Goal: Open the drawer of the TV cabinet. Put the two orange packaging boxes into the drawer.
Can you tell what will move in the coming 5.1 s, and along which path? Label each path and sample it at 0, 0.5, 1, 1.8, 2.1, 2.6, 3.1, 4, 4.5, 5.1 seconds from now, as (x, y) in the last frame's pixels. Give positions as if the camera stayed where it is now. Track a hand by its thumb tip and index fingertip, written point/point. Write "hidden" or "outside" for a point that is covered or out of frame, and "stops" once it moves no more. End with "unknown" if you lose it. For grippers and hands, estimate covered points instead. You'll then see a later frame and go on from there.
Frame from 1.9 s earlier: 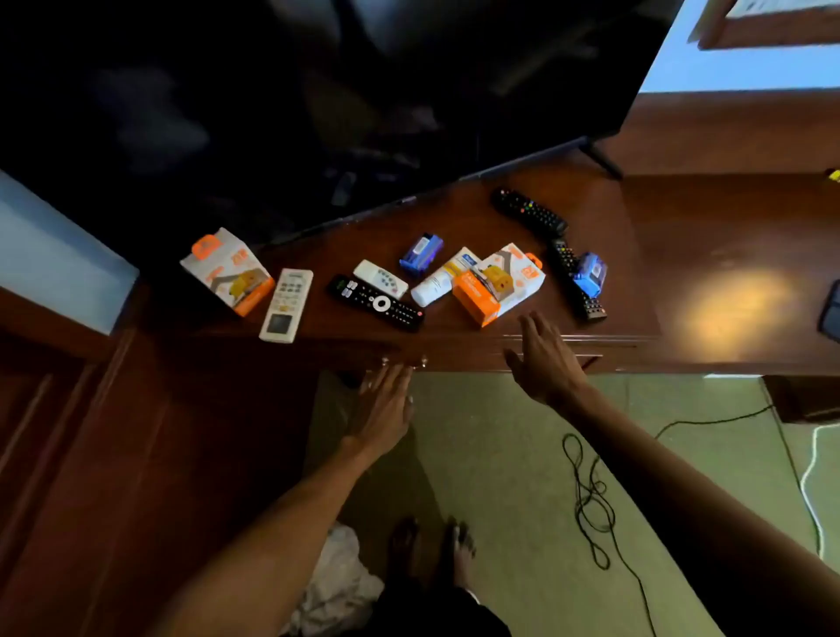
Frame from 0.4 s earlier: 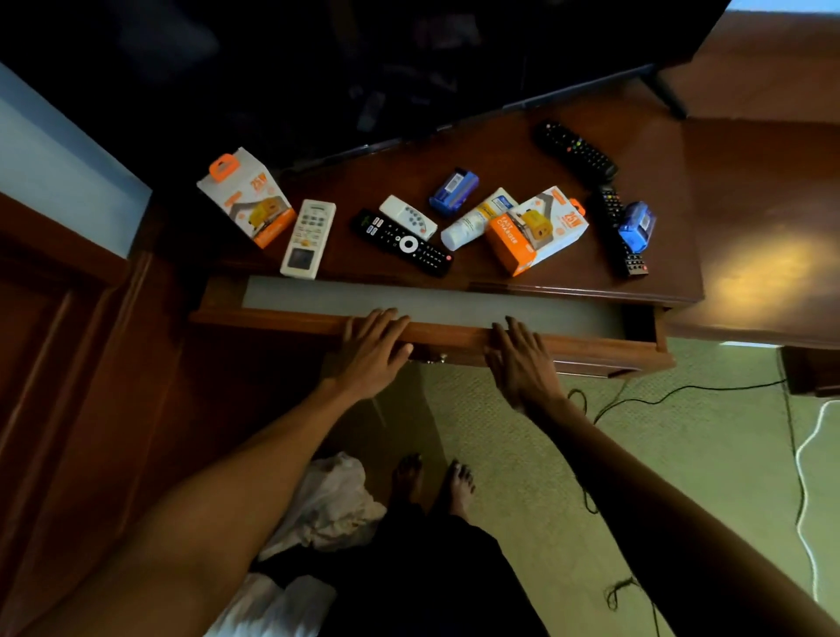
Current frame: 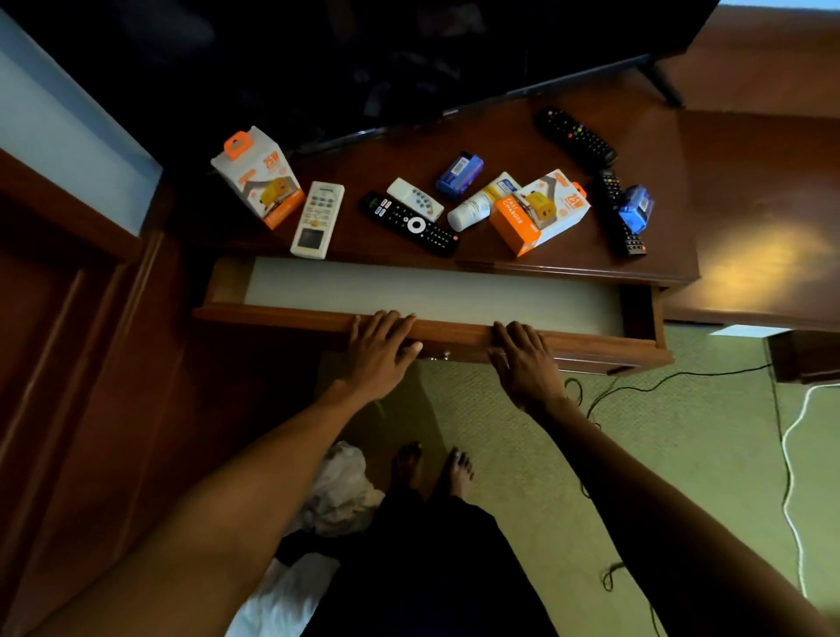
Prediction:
wooden drawer: (433, 310) (427, 336) stops
orange and white charger box: (259, 177) (259, 177) (259, 177) (269, 154) (379, 123) (496, 148) (455, 157) (288, 330) (270, 336) (244, 334)
orange and white charger box: (539, 211) (539, 211) (539, 211) (539, 211) (530, 212) (537, 220) (528, 182) (346, 325) (320, 338) (284, 337)
left hand: (416, 343)/(411, 314) (409, 398)/(405, 374) (399, 370)/(402, 356) (264, 165)/(240, 120) (373, 115)/(354, 55) (495, 125)/(492, 83) (446, 127)/(440, 88) (276, 302)/(272, 278) (263, 318)/(269, 298) (247, 331)/(250, 295)
right hand: (492, 351)/(502, 327) (492, 409)/(500, 391) (473, 382)/(482, 363) (359, 202)/(367, 196) (503, 183)/(537, 166) (531, 219)/(585, 199) (529, 189)/(576, 136) (349, 335)/(356, 280) (319, 350)/(340, 308) (289, 350)/(306, 304)

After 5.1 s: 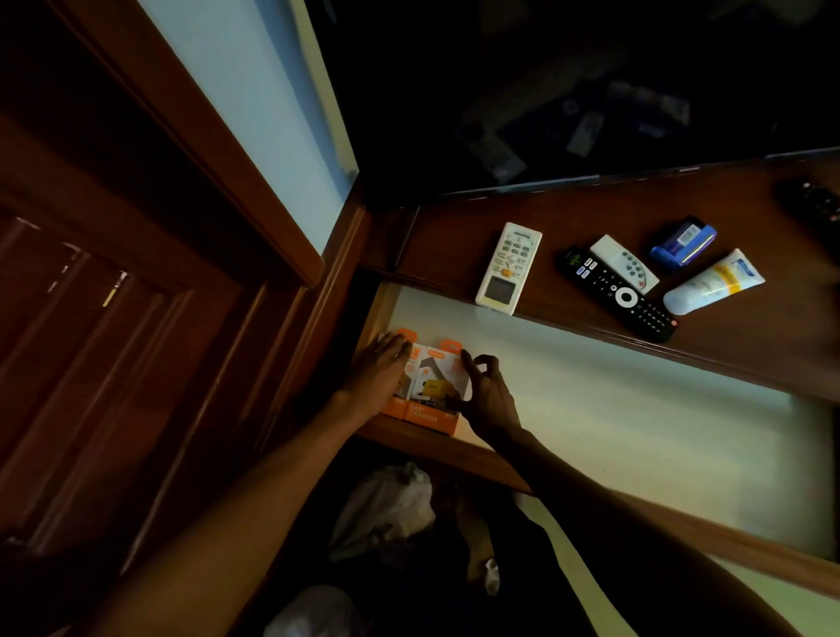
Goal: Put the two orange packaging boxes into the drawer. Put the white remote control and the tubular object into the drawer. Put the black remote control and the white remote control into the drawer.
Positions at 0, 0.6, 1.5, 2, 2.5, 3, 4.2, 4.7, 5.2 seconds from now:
orange and white charger box: (437, 386) (456, 387) stops
white remote with display: (508, 268) (508, 268) (534, 243) (557, 255) (510, 361) (493, 391) (487, 411) stops
white and yellow tube: (714, 282) (714, 282) (718, 282) (707, 261) (585, 382) (550, 417) (514, 415) stops
black remote with white ring: (619, 296) (619, 296) (619, 296) (619, 296) (619, 296) (619, 296) (619, 296) (615, 293) (573, 310)
left hand: (399, 372)/(407, 332) (458, 300)/(459, 280) (528, 265)/(507, 219) (535, 231)/(530, 204) (499, 330)/(513, 312) (498, 358)/(506, 350) (510, 353)/(514, 342) (602, 253)/(554, 246) (582, 282)/(561, 249)
right hand: (442, 404)/(464, 353) (482, 383)/(497, 355) (713, 314)/(689, 266) (735, 278)/(727, 234) (575, 375)/(589, 344) (529, 384)/(551, 362) (524, 402)/(540, 363) (684, 332)/(689, 322) (644, 271)/(649, 237)

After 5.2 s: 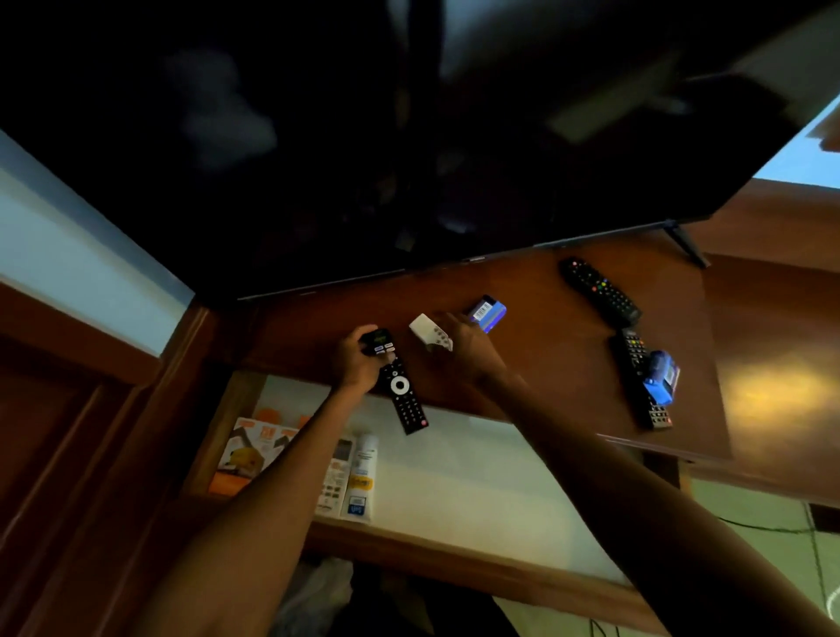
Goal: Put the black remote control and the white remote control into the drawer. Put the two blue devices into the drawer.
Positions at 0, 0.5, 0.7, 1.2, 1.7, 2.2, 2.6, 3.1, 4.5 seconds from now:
black remote with white ring: (396, 382) (362, 427) (371, 465) (394, 478) (388, 476) (386, 477) (397, 472) stops
small white remote: (432, 332) (418, 354) (425, 394) (440, 472) (417, 488) (408, 498) (404, 511) stops
small blue device: (486, 314) (486, 314) (486, 314) (486, 314) (486, 314) (486, 314) (486, 314) (490, 315) (452, 459)
small blue device: (661, 377) (661, 377) (661, 377) (661, 377) (661, 377) (661, 377) (661, 377) (669, 369) (503, 481)
left hand: (392, 360)/(378, 332) (357, 396)/(357, 361) (372, 437)/(378, 401) (399, 455)/(407, 423) (398, 449)/(402, 421) (390, 443)/(396, 417) (428, 399)/(430, 382) (501, 337)/(492, 291) (464, 481)/(459, 436)
right hand: (428, 349)/(438, 319) (415, 371)/(418, 331) (419, 415)/(420, 365) (428, 487)/(439, 448) (413, 491)/(426, 456) (411, 500)/(417, 466) (451, 443)/(462, 423) (618, 387)/(647, 362) (496, 521)/(515, 456)

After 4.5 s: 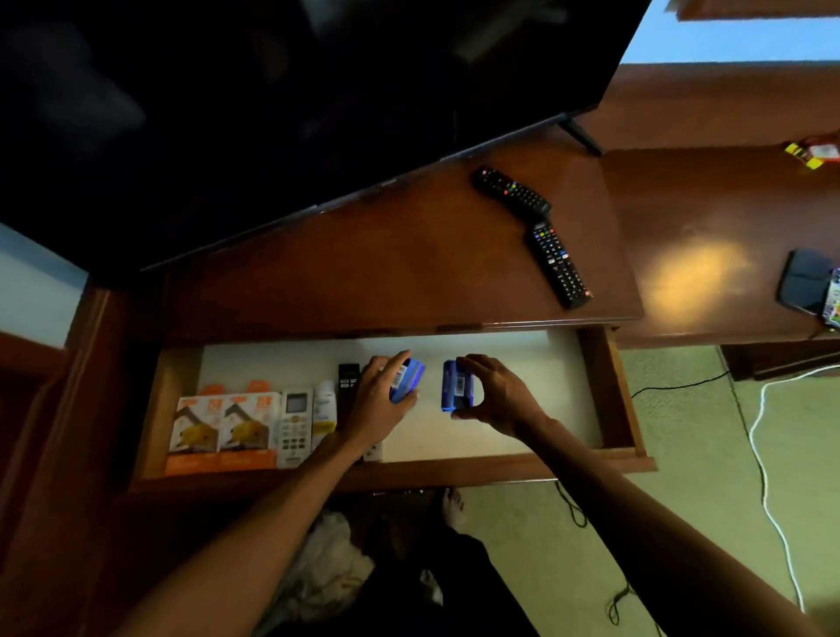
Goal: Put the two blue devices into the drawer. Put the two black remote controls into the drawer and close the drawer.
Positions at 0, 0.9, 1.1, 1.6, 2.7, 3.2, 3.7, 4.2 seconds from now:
small blue device: (406, 380) (401, 418) (397, 433) stops
small blue device: (457, 386) (437, 423) (426, 434) stops
rounded black remote: (511, 192) (511, 192) (511, 192) (511, 192) (521, 188) (486, 242) (466, 357) (464, 376)
rectangular black remote: (558, 264) (558, 264) (558, 264) (558, 264) (593, 249) (574, 264) (539, 373) (525, 390)
left hand: (417, 391)/(405, 353) (406, 418)/(396, 392) (402, 426)/(394, 409) (401, 400)/(399, 381) (543, 184)/(496, 162) (501, 264)/(482, 219) (473, 387)/(465, 330) (483, 396)/(458, 357)
right hand: (453, 417)/(461, 358) (444, 432)/(436, 402) (432, 439)/(431, 413) (430, 419)/(433, 392) (584, 247)/(595, 203) (554, 255)/(573, 219) (516, 370)/(537, 324) (507, 387)/(529, 352)

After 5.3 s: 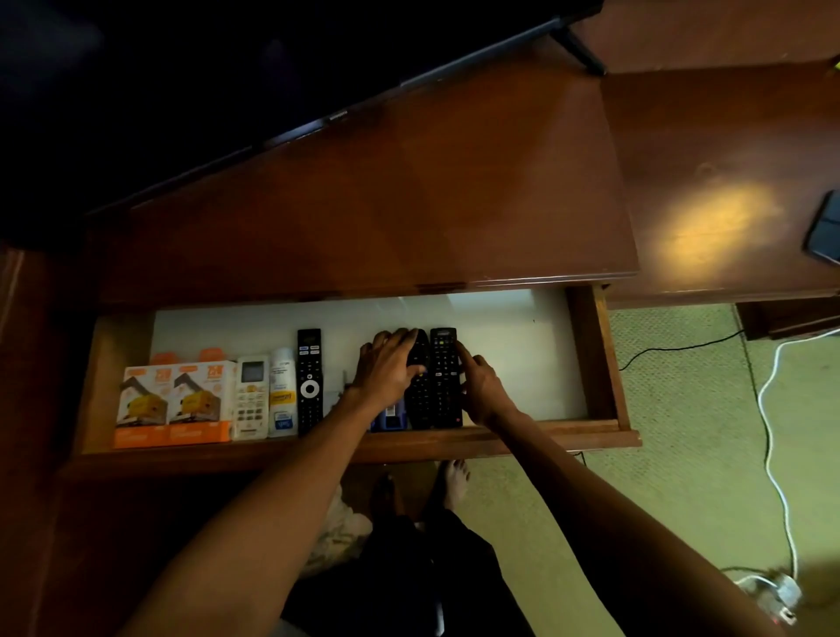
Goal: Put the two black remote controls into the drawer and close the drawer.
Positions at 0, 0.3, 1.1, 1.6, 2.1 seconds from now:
wooden drawer: (357, 374) (357, 374) (355, 367) (353, 328) (361, 313)
left hand: (424, 363)/(415, 326) (388, 380)/(381, 346) (294, 453)/(311, 377) (301, 363)/(277, 263) (298, 316)/(296, 243)
right hand: (452, 391)/(454, 340) (442, 397)/(455, 366) (413, 455)/(416, 371) (411, 362)/(418, 267) (425, 293)/(412, 243)

